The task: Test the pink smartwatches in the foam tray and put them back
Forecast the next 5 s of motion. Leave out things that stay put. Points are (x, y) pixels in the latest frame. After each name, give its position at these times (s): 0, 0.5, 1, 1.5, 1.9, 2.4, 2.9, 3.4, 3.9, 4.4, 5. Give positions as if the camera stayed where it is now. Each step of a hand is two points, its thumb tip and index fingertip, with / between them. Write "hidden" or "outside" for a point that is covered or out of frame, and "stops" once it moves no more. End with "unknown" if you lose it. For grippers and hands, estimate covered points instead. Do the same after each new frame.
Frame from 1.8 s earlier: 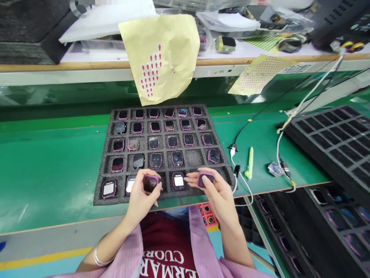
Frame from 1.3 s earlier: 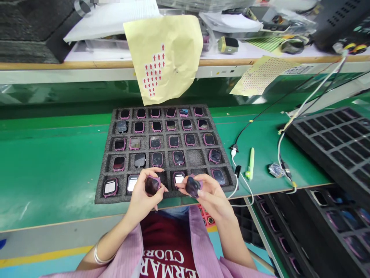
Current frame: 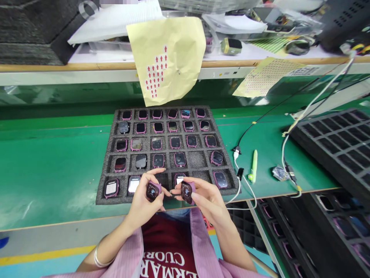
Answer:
pink smartwatch: (153, 191) (153, 191) (152, 192) (152, 190) (160, 186) (160, 186) (156, 188) (157, 193) (157, 195) stops
left hand: (165, 190)/(157, 185) (166, 191)/(156, 185) (165, 191)/(155, 185) (166, 192)/(156, 182) (160, 188)/(163, 172) (158, 187)/(164, 173) (166, 190)/(160, 180) (164, 194)/(163, 187) (167, 196)/(163, 188) stops
right hand: (191, 195)/(183, 178) (191, 196)/(184, 180) (191, 196)/(184, 179) (193, 195)/(185, 181) (195, 185)/(186, 169) (191, 184)/(186, 169) (188, 190)/(183, 173) (185, 201)/(182, 182) (186, 201)/(183, 182) (187, 204)/(183, 185) (188, 201)/(183, 182)

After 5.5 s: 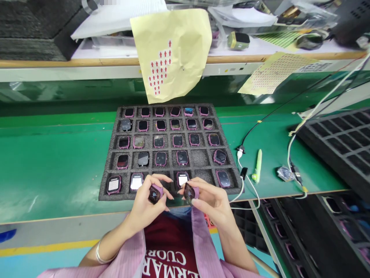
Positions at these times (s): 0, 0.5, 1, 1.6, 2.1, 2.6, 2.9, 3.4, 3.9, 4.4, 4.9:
pink smartwatch: (156, 194) (161, 185) (162, 187) (159, 186) (167, 185) (159, 189) (159, 189) (161, 184) (162, 186) (163, 188) (161, 192)
pink smartwatch: (190, 194) (190, 186) (190, 187) (198, 185) (205, 188) stops
pink smartwatch: (223, 178) (223, 178) (223, 178) (223, 178) (225, 180) (248, 190) (234, 194) (204, 185) (196, 189) (191, 189) (191, 193)
left hand: (167, 194)/(160, 189) (160, 187)/(164, 167) (162, 188)/(165, 168) (171, 194)/(165, 170) (175, 192)/(174, 175) (173, 193)/(164, 183) (174, 191)/(167, 181) (169, 185)/(168, 170) (169, 186)/(169, 171) (168, 187)/(171, 183) (169, 192)/(170, 186)
right hand: (193, 202)/(188, 184) (194, 187)/(189, 167) (192, 186)/(188, 169) (192, 191)/(193, 169) (223, 179)/(224, 174) (235, 184)/(224, 179) (221, 185)/(213, 181) (209, 182)/(198, 165) (202, 190)/(193, 174) (196, 189)/(188, 174) (195, 197)/(187, 180)

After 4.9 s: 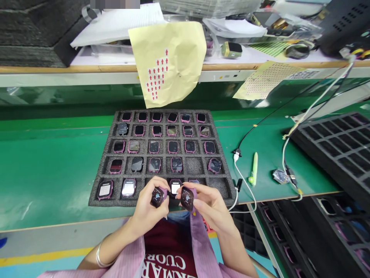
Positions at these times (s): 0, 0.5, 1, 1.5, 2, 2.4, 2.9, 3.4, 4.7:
pink smartwatch: (158, 196) (157, 191) (156, 194) (155, 193) (160, 187) (160, 187) (158, 189) (158, 189) (156, 187)
pink smartwatch: (188, 198) (191, 196) (189, 196) (189, 198) (187, 188) (185, 190) (191, 191) (221, 187) (220, 190)
left hand: (166, 196)/(167, 190) (168, 191)/(165, 184) (167, 195)/(165, 188) (168, 194)/(163, 182) (161, 190)/(166, 173) (161, 193)/(165, 172) (161, 192)/(165, 175) (169, 198)/(163, 173) (162, 189)/(160, 174)
right hand: (192, 200)/(185, 184) (193, 197)/(186, 181) (192, 198)/(185, 182) (194, 196)/(185, 176) (186, 200)/(185, 169) (179, 200)/(181, 177) (190, 188)/(186, 177) (214, 193)/(213, 176) (208, 162)/(209, 162)

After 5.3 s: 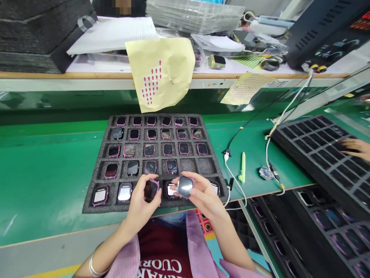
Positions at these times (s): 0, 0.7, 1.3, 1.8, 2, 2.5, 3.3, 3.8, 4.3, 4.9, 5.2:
pink smartwatch: (185, 186) (182, 189) (180, 191) (179, 189) (180, 189) (179, 192) (183, 184) (183, 186) (188, 190) (210, 167) (206, 164)
left hand: (159, 189)/(157, 176) (160, 193)/(161, 177) (159, 197)/(159, 181) (158, 196)/(158, 181) (158, 196)/(159, 180) (158, 197)/(157, 182) (157, 190)/(159, 175) (153, 188)/(160, 175) (155, 185)/(157, 174) (160, 192)/(155, 171) (157, 196)/(156, 176)
right hand: (190, 189)/(183, 172) (186, 191)/(178, 173) (182, 196)/(175, 177) (180, 195)/(174, 176) (181, 195)/(174, 177) (181, 198)/(174, 179) (184, 184)/(181, 165) (182, 184)/(178, 167) (188, 204)/(186, 170) (205, 173)/(205, 159) (210, 168)/(206, 153)

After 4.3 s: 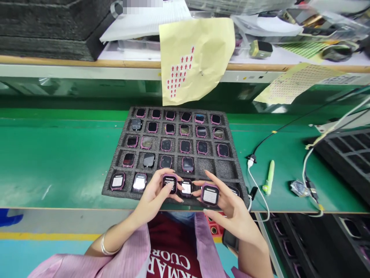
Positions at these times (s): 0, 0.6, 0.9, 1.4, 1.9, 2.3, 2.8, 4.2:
pink smartwatch: (210, 195) (237, 174) (231, 169) stops
pink smartwatch: (166, 162) (166, 162) (166, 162) (166, 162) (169, 162) (166, 175) (165, 179) (166, 181)
pink smartwatch: (188, 164) (188, 164) (188, 164) (188, 164) (197, 171) (194, 171) (194, 181) (192, 185)
left hand: (172, 183)/(174, 172) (176, 191)/(173, 169) (172, 193)/(173, 174) (180, 202)/(175, 174) (173, 165)/(172, 160) (170, 169)/(176, 162) (174, 182)/(175, 163) (173, 183)/(173, 162)
right hand: (205, 208)/(207, 172) (226, 178)/(228, 164) (234, 174)/(230, 157) (184, 165)/(183, 162) (192, 174)/(192, 168) (200, 174)/(193, 154) (199, 185)/(188, 164) (194, 190)/(188, 170)

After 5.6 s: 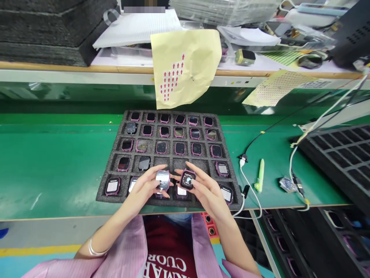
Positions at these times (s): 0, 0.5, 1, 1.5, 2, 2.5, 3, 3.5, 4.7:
pink smartwatch: (162, 180) (164, 183) (164, 185) (161, 179) (159, 184) (159, 186) (157, 189) (159, 188) (161, 183)
pink smartwatch: (188, 179) (189, 183) (190, 186) (188, 183) (190, 184) (188, 185) (190, 191) (186, 189) (185, 184)
left hand: (161, 180)/(167, 166) (164, 181)/(168, 172) (169, 184)/(169, 175) (168, 188)/(167, 170) (167, 187)/(165, 176) (165, 188)/(164, 180) (164, 191)/(162, 183) (168, 190)/(164, 182) (161, 183)/(165, 169)
right hand: (192, 179)/(186, 162) (190, 181)/(187, 163) (195, 182)/(190, 163) (193, 188)/(191, 164) (196, 188)/(189, 171) (194, 189)/(186, 172) (195, 196)/(188, 178) (191, 194)/(184, 177) (191, 182)/(184, 167)

